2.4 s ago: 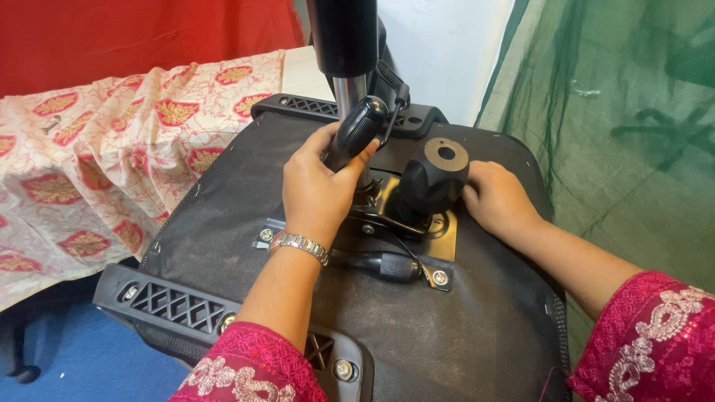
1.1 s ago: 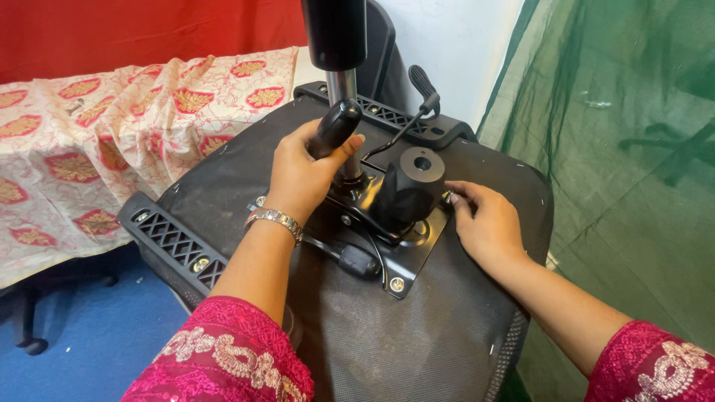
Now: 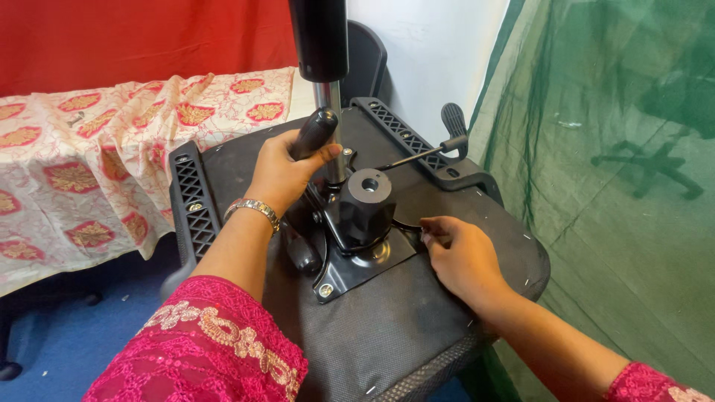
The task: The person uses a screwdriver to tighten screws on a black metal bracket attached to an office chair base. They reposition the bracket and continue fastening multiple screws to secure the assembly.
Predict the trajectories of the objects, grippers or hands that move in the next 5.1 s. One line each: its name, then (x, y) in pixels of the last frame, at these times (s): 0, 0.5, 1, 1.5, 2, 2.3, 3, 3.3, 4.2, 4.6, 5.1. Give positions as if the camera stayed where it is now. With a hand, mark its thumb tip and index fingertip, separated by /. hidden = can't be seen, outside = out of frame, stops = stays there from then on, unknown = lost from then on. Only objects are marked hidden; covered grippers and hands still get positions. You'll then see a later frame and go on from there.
large black-handled screwdriver: (312, 136) (311, 136) (320, 141) (334, 159) (329, 148) stops
left hand: (339, 151)/(330, 144) (337, 148)/(326, 149) (339, 150)/(315, 142) (348, 171)/(314, 141) (343, 156)/(325, 152) (343, 157)/(325, 152) (343, 157)/(326, 154) stops
right hand: (430, 238)/(426, 222) (430, 233)/(419, 223) (421, 239)/(437, 231) (422, 240)/(435, 230) (424, 237)/(432, 229) (419, 239)/(436, 230) (424, 239)/(437, 232) (422, 237)/(435, 231) (419, 226)/(438, 233) (410, 238)/(436, 244) (416, 222)/(437, 232)

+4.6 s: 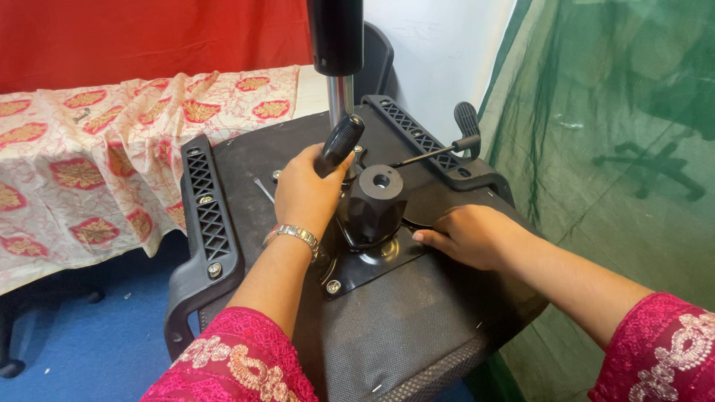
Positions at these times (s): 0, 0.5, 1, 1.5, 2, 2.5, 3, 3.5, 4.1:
large black-handled screwdriver: (338, 146) (337, 145) (339, 146) (345, 149) (372, 144) (466, 160) (556, 131) (570, 144) (568, 149)
left hand: (352, 156)/(335, 153) (351, 156)/(336, 155) (354, 156)/(336, 153) (357, 164)/(332, 147) (367, 168)/(347, 156) (430, 157)/(407, 150) (406, 189)/(379, 159) (403, 218)/(352, 157) (434, 274)/(427, 248)
right hand: (418, 237)/(444, 244) (424, 222)/(444, 232) (426, 237)/(443, 229) (442, 196)/(451, 222) (418, 177)/(405, 157) (506, 121)/(457, 146) (538, 115)/(554, 107) (551, 130)/(569, 125) (552, 136)/(573, 125)

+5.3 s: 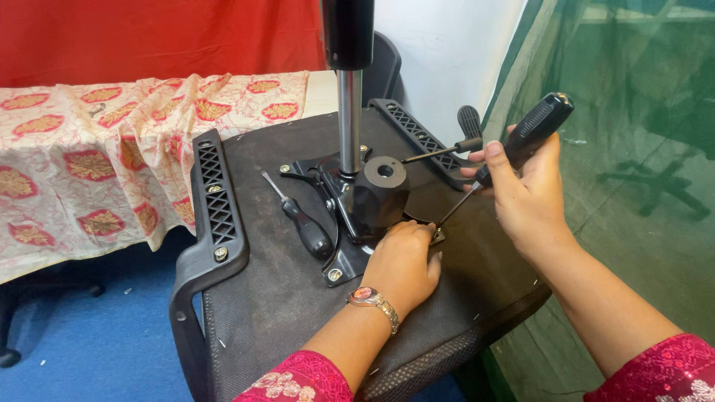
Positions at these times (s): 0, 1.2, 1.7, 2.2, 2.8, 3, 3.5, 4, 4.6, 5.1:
large black-handled screwdriver: (516, 147) (492, 138) (495, 144) (494, 143) (488, 140) (500, 145) (501, 140) (485, 139) (501, 142) (494, 141)
left hand: (436, 254)/(433, 230) (437, 255)/(431, 228) (435, 254)/(428, 236) (439, 258)/(428, 237) (439, 259)/(429, 240) (440, 259)/(428, 238) (427, 234)/(412, 238) (416, 190)/(389, 146) (416, 193)/(390, 155) (415, 192)/(389, 152)
right hand: (492, 145)/(512, 131) (466, 167)/(484, 126) (463, 168)/(488, 124) (461, 167)/(493, 133) (462, 162)/(486, 131) (466, 164)/(490, 129) (469, 160)/(490, 124) (458, 166)/(476, 128) (465, 159)/(487, 124) (466, 160)/(493, 135)

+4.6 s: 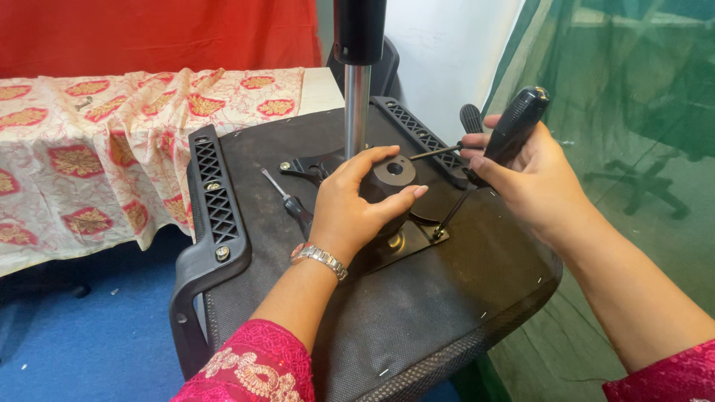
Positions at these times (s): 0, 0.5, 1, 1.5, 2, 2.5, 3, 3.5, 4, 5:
right hand: (468, 158)/(489, 123) (468, 159)/(495, 134) (469, 155)/(484, 129) (469, 159)/(485, 135) (472, 159)/(491, 134) (483, 159)/(487, 133) (476, 169)/(494, 149) (470, 162)/(484, 134) (465, 162)/(478, 129) (472, 163)/(490, 141)

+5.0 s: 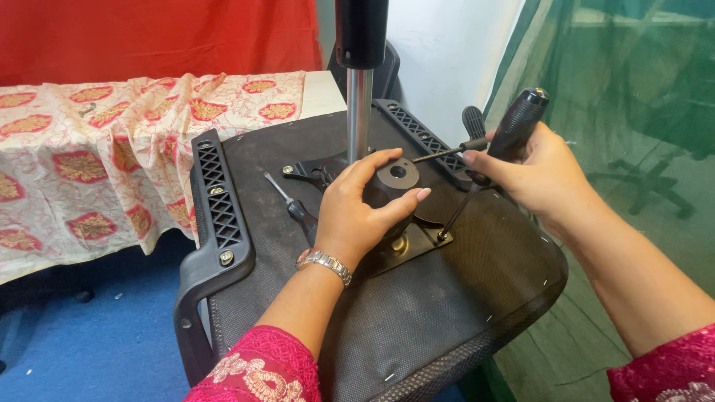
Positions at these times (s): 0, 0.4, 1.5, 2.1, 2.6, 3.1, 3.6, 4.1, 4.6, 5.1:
large black-handled screwdriver: (506, 142) (497, 143) (502, 143) (512, 146) (499, 146) (492, 147) (501, 144) (493, 142) (500, 144) (493, 143)
right hand: (474, 166)/(491, 143) (468, 167)/(476, 130) (467, 168)/(477, 139) (473, 167)/(491, 146) (466, 169)/(475, 136) (464, 175)/(484, 149) (465, 169)/(489, 140) (461, 163)/(476, 129) (469, 170)/(484, 141) (470, 169)/(480, 136)

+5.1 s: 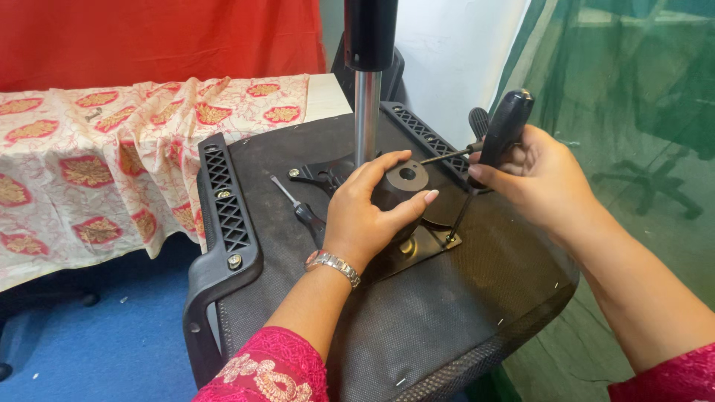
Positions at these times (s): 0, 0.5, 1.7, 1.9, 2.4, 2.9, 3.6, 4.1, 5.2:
large black-handled screwdriver: (499, 142) (510, 147) (514, 155) (518, 147) (512, 148) (512, 147) stops
right hand: (476, 168)/(486, 136) (478, 168)/(496, 136) (476, 177)/(483, 140) (481, 171)/(501, 155) (480, 171)/(493, 141) (481, 166)/(496, 140) (475, 167)/(488, 128) (477, 168)/(497, 138) (483, 165)/(502, 134)

